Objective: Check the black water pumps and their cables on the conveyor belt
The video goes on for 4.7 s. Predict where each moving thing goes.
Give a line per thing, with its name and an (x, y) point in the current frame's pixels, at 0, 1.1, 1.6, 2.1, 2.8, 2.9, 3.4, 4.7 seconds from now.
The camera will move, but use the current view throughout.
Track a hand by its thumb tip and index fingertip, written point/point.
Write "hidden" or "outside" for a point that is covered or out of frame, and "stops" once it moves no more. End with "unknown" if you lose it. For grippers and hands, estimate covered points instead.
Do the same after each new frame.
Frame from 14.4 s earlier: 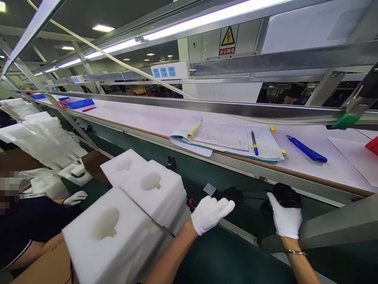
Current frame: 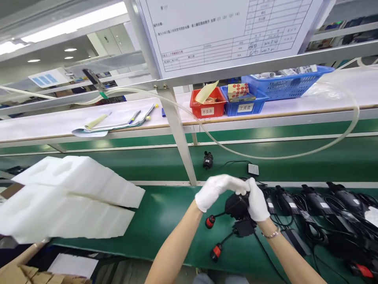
black water pump with red connector: (237, 206) (252, 208) (258, 201) (264, 219) (246, 224) (247, 226) (245, 225) (232, 183)
left hand: (226, 175)/(237, 178) (225, 200)/(235, 194) (208, 199)/(212, 185) (172, 211)/(190, 200) (222, 249)/(228, 206) (225, 255)/(232, 217) (229, 245)/(230, 224) (222, 202)/(214, 173)
right hand: (250, 176)/(244, 191) (283, 200)/(268, 206) (265, 201)/(245, 194) unknown

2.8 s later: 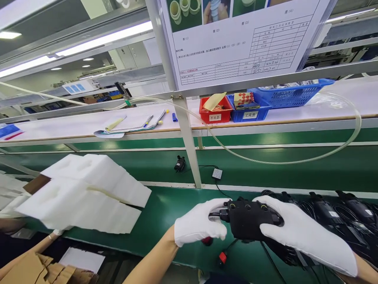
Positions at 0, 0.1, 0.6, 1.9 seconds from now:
black water pump with red connector: (251, 219) (252, 221) (250, 219) (238, 183)
left hand: (229, 238)/(234, 203) (232, 243)/(238, 213) (235, 235)/(236, 219) (228, 201)/(221, 174)
right hand: (261, 224)/(252, 210) (261, 225)/(251, 212) (262, 203)/(247, 207) (253, 180)/(239, 170)

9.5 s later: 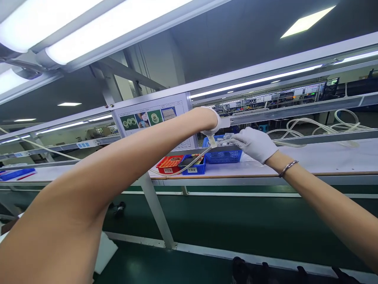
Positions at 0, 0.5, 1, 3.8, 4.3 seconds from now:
black water pump with red connector: hidden hidden hidden (255, 253) (267, 273)
white plastic clip: (211, 140) (210, 139) (211, 144) (222, 134) (222, 134)
left hand: (206, 133)/(208, 134) (203, 136)/(210, 134) (207, 141)/(214, 142) (167, 273)/(162, 276) (184, 274)/(176, 266)
right hand: (230, 141)/(233, 140) (230, 138)/(235, 137) (228, 142)/(231, 143) (253, 259)/(252, 261) (257, 280)/(264, 269)

